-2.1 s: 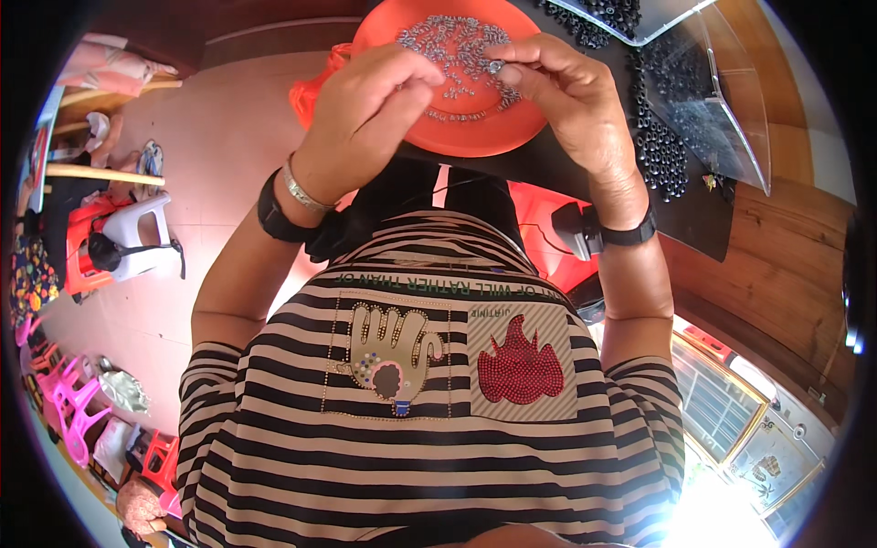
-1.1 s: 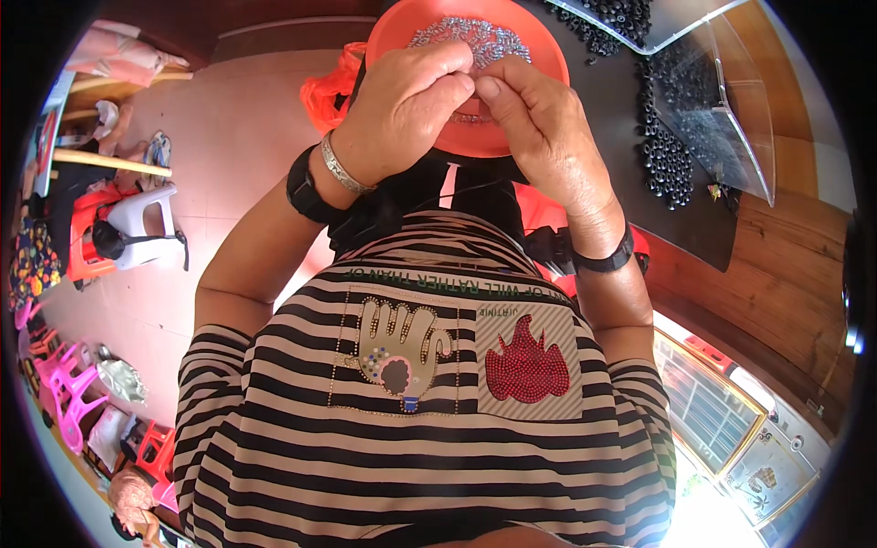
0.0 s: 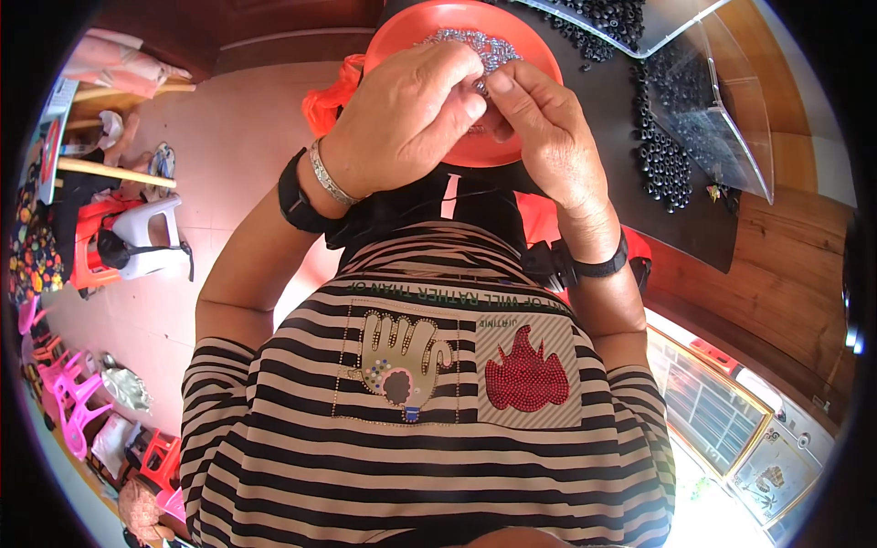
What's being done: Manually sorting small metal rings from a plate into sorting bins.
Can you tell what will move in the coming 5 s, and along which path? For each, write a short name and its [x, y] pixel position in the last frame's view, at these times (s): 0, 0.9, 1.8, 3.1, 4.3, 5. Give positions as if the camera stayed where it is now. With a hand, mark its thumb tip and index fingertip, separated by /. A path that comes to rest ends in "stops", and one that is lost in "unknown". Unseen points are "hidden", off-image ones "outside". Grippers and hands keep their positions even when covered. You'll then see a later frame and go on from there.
left hand: [477, 97]/[469, 85] [473, 108]/[469, 98] [456, 43]/[469, 54] [463, 46]/[455, 73] [484, 96]/[482, 76] [478, 84]/[482, 75]
right hand: [486, 79]/[475, 104] [485, 94]/[472, 114] [496, 82]/[491, 86] [504, 71]/[491, 79] [593, 46]/[485, 44] [523, 68]/[478, 100]

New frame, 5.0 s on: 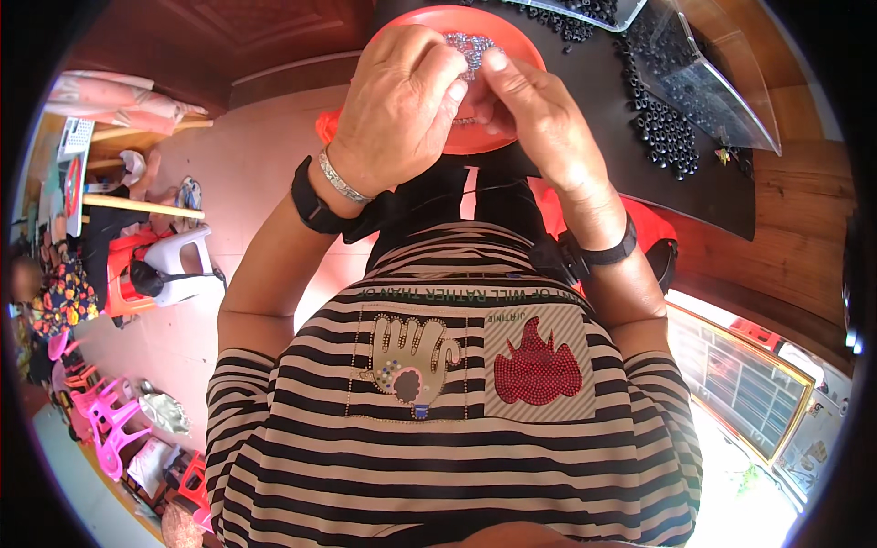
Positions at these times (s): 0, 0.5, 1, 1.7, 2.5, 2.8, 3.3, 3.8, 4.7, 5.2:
left hand: [456, 78]/[457, 68] [448, 91]/[436, 98] [410, 99]/[406, 92] [412, 106]/[410, 99] [426, 99]/[422, 94] stops
right hand: [492, 55]/[463, 93] [465, 92]/[462, 101] [527, 83]/[521, 74] [504, 90]/[505, 79] [499, 83]/[492, 76] [496, 79]/[491, 73] [493, 82]/[493, 75] [486, 99]/[480, 86] [450, 96]/[449, 73] [467, 65]/[463, 70]

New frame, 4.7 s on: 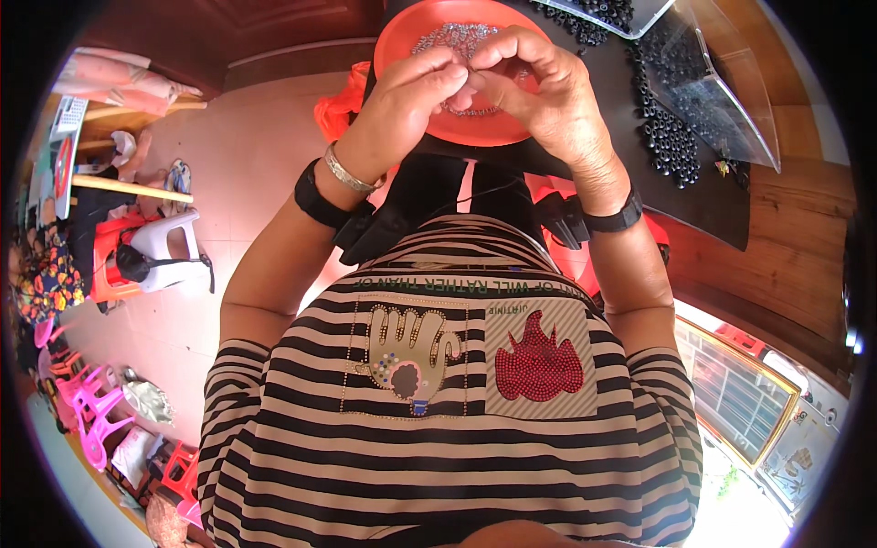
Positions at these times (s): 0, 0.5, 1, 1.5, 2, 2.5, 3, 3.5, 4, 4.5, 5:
small clump of metal rings: hidden hidden hidden hidden hidden hidden hidden [520, 55] [473, 56] [478, 43] [468, 18]
left hand: [459, 75]/[468, 88] [463, 71]/[468, 72] [469, 76]/[459, 74] [468, 66]/[463, 82] [461, 135]/[461, 113] [444, 120]/[438, 109] [449, 121]/[449, 104] [451, 97]/[450, 82] [463, 56]/[457, 62] [460, 50]/[458, 50] [461, 27]/[460, 26]
right hand: [471, 88]/[472, 65] [492, 58]/[486, 63] [474, 76]/[467, 78] [480, 83]/[481, 73] [470, 126]/[474, 129] [518, 101]/[519, 88] [529, 61]/[529, 51] [524, 49]/[511, 49] [490, 52]/[481, 43] [491, 28]/[483, 25] [469, 21]/[456, 42]

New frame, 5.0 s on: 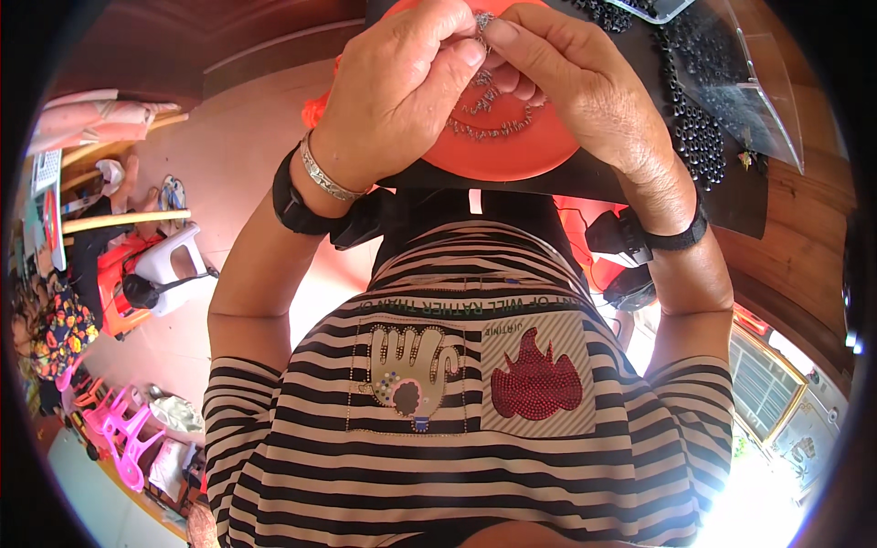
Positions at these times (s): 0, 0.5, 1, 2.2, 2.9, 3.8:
left hand: [476, 38]/[474, 37] [464, 30]/[464, 29] [474, 55]/[467, 46] [455, 34]/[461, 73] [474, 59]/[475, 53] [451, 42]/[456, 29]
right hand: [487, 28]/[468, 53] [513, 19]/[493, 47] [494, 38]/[475, 64] [507, 68]/[511, 53] [500, 50]/[486, 66] [522, 60]/[530, 39]

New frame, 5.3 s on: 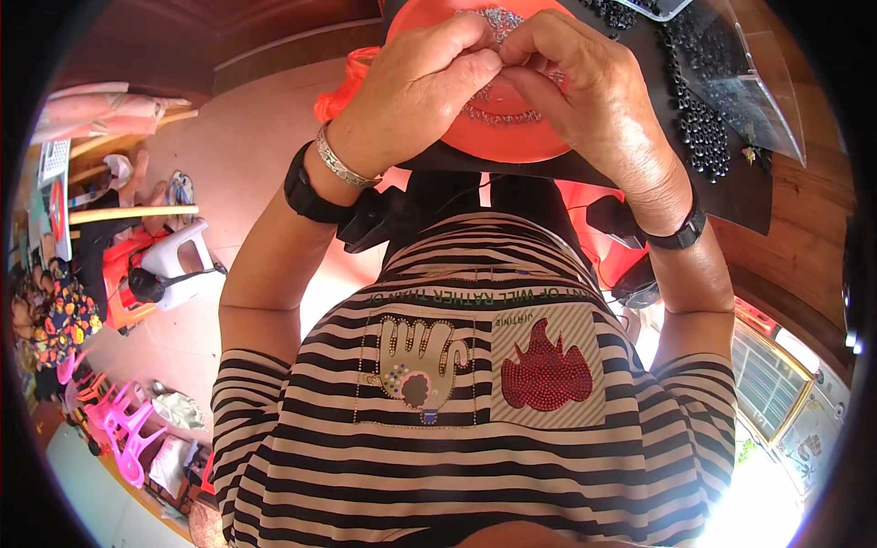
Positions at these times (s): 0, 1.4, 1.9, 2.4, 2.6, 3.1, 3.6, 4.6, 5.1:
small clump of metal rings: hidden hidden hidden [518, 67] [536, 68] [519, 64] [522, 36] [478, 58] [467, 49]
left hand: [508, 56]/[505, 49] [484, 66]/[478, 68] [455, 136]/[462, 116] [459, 164]/[466, 138] [458, 163]/[469, 137] [459, 162]/[466, 138] [452, 120]/[456, 97] [470, 67]/[466, 58] [453, 57]/[463, 56]
right hand: [508, 65]/[509, 45] [503, 54]/[490, 69] [552, 96]/[546, 79] [531, 70]/[513, 51] [553, 65]/[538, 49] [531, 63]/[538, 51] [525, 31]/[517, 38] [495, 61]/[488, 70] [504, 74]/[487, 59]

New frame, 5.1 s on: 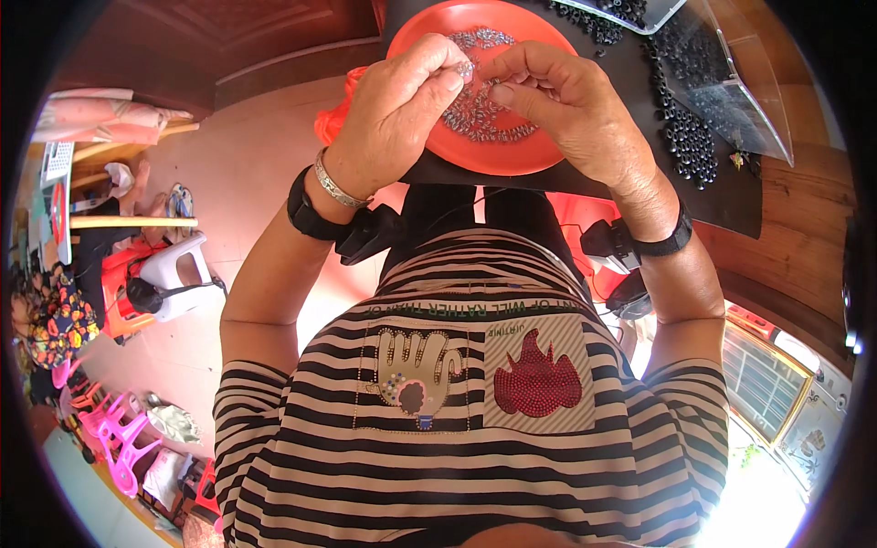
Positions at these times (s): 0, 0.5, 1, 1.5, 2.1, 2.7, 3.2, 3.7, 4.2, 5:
small clump of metal rings: [465, 70] [466, 74] [449, 63] [502, 42] [499, 42] [461, 85] [480, 71] [483, 72] [484, 77] [500, 69]
left hand: [452, 77]/[461, 76] [458, 81]/[462, 71] [444, 60]/[469, 66] [506, 60]/[502, 46] [493, 42]/[493, 55] [422, 10]/[473, 34] [442, 28]/[475, 35] [468, 60]/[478, 93] [467, 59]/[462, 96] [458, 45]/[455, 84]
right hand: [499, 93]/[483, 79] [498, 101]/[482, 82] [503, 64]/[491, 81] [501, 54]/[484, 70] [504, 57]/[496, 62] [510, 75]/[508, 42] [478, 63]/[473, 35] [487, 84]/[495, 65] [491, 85]/[498, 74] [494, 80]/[486, 59]

